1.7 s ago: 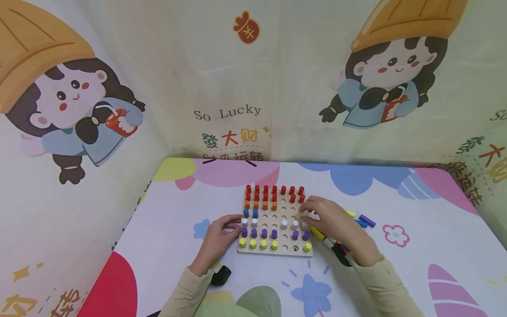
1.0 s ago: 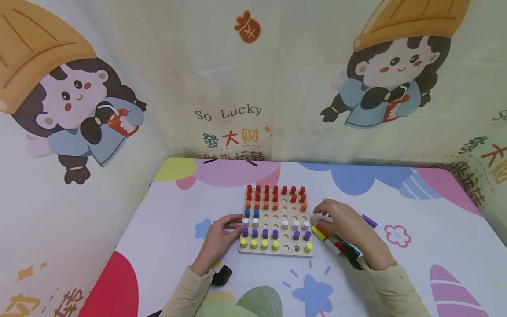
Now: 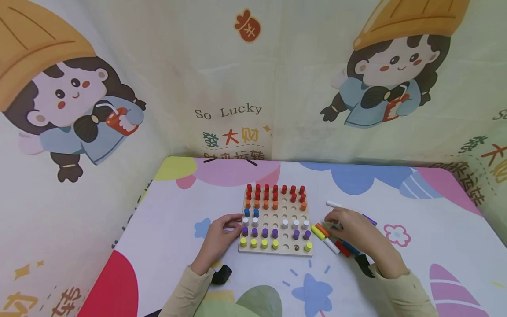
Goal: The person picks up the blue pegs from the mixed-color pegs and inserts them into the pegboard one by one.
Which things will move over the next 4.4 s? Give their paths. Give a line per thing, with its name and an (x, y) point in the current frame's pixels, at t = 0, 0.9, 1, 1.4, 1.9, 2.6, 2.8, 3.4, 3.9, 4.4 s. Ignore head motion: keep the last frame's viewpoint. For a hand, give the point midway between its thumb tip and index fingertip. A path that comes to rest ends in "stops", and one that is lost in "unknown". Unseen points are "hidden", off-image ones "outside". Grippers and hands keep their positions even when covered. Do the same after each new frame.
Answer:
blue peg: (334, 226) (334, 226) (333, 226) (333, 224) (332, 219) (327, 213) (325, 210) (316, 207) (309, 209) (302, 209)
right hand: (327, 232) (329, 234) (329, 233) (327, 232) (326, 227) (323, 220) (321, 218) (313, 215) (305, 213) (298, 211)

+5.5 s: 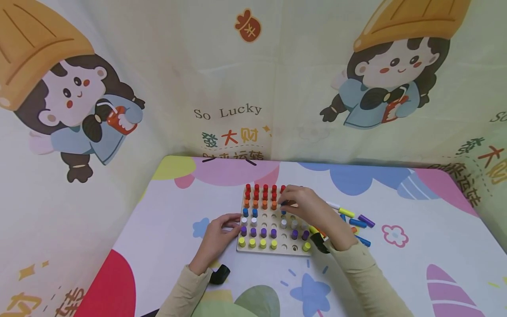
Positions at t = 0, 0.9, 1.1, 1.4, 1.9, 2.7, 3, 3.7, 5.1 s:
blue peg: (284, 210) (274, 211) (273, 212) (270, 211) (266, 211) stops
right hand: (280, 211) (269, 212) (268, 213) (266, 214) (262, 215) (260, 219) (260, 219) (261, 218) (274, 217)

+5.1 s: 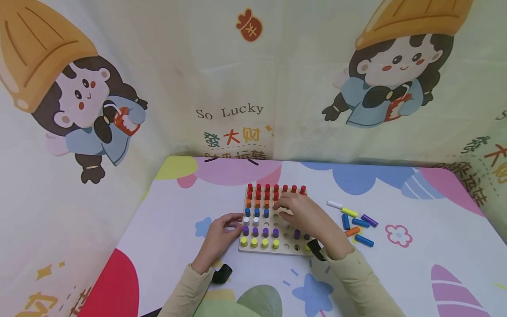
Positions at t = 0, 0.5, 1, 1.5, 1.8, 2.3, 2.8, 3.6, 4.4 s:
right hand: (276, 216) (288, 217) (299, 217) (306, 218) (312, 215) (323, 216) (330, 217) (339, 218) (341, 222)

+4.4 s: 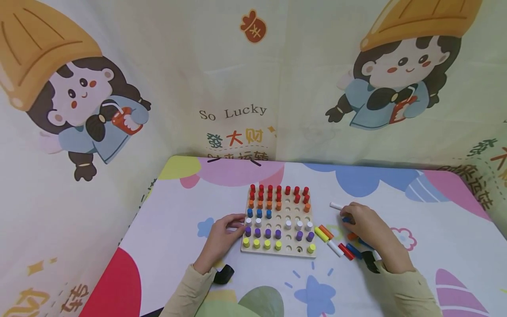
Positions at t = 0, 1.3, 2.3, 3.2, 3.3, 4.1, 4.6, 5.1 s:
blue peg: (346, 220) (338, 213) (326, 210) (318, 208) (317, 208) (305, 207) (299, 208) (294, 207)
right hand: (344, 225) (333, 220) (322, 218) (313, 215) (312, 215) (300, 214) (293, 214) (289, 214)

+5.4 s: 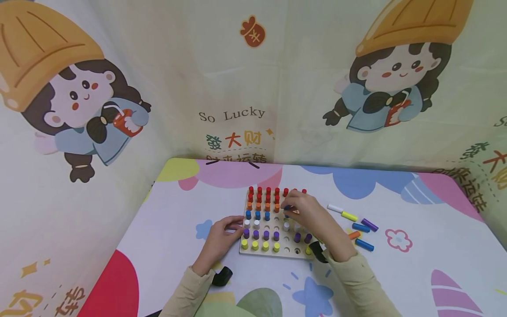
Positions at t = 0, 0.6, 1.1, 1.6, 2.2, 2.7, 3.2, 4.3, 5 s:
blue peg: (288, 208) (283, 210) (281, 211) (280, 212) (278, 214) stops
right hand: (283, 215) (278, 217) (276, 218) (274, 218) (274, 218) (273, 219) (273, 221) (288, 221) (305, 222)

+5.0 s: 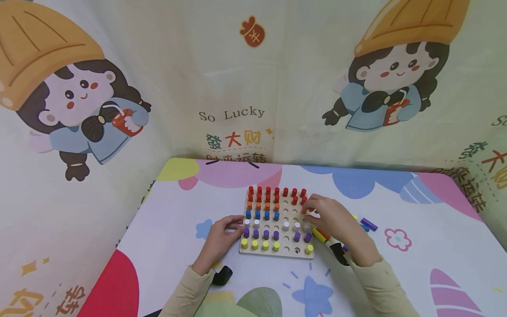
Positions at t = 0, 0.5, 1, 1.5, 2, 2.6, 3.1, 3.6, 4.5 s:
blue peg: (364, 227) (364, 227) (364, 227) (364, 227) (364, 227) (364, 227) (360, 225) (359, 223) (348, 214)
right hand: (305, 221) (316, 219) (327, 220) (338, 222) (345, 225) (351, 229) (356, 231) (355, 230) (343, 220)

